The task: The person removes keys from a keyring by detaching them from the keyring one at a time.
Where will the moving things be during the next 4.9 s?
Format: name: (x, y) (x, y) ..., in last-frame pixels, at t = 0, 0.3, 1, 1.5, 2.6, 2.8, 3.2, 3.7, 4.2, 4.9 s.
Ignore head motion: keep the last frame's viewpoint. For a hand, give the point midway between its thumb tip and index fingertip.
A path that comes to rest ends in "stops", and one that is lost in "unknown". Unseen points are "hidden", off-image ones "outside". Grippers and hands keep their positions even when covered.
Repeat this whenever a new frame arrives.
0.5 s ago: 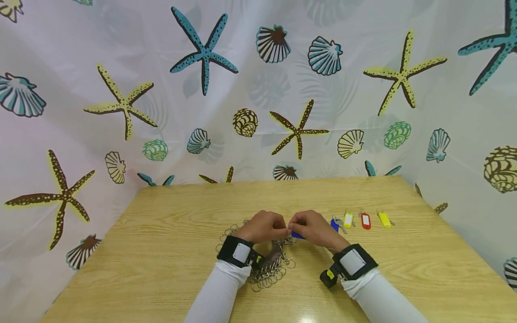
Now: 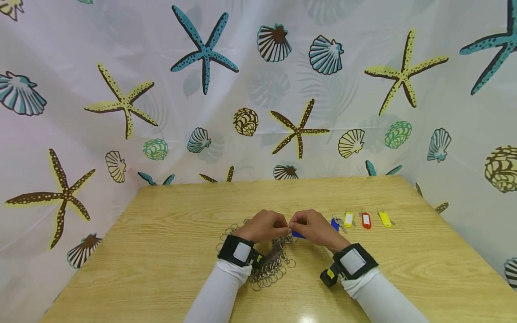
key with blue tag: (297, 234) (297, 235) (297, 234) (297, 235) (309, 230) (309, 230) (313, 230) (323, 227) (319, 228) (319, 228)
left hand: (289, 229) (290, 228) (290, 228) (290, 228) (288, 228) (289, 229) (291, 232) (291, 232) (294, 233) (259, 242)
right hand: (289, 223) (289, 223) (289, 224) (289, 224) (302, 217) (304, 215) (311, 213) (323, 212) (323, 213) (273, 242)

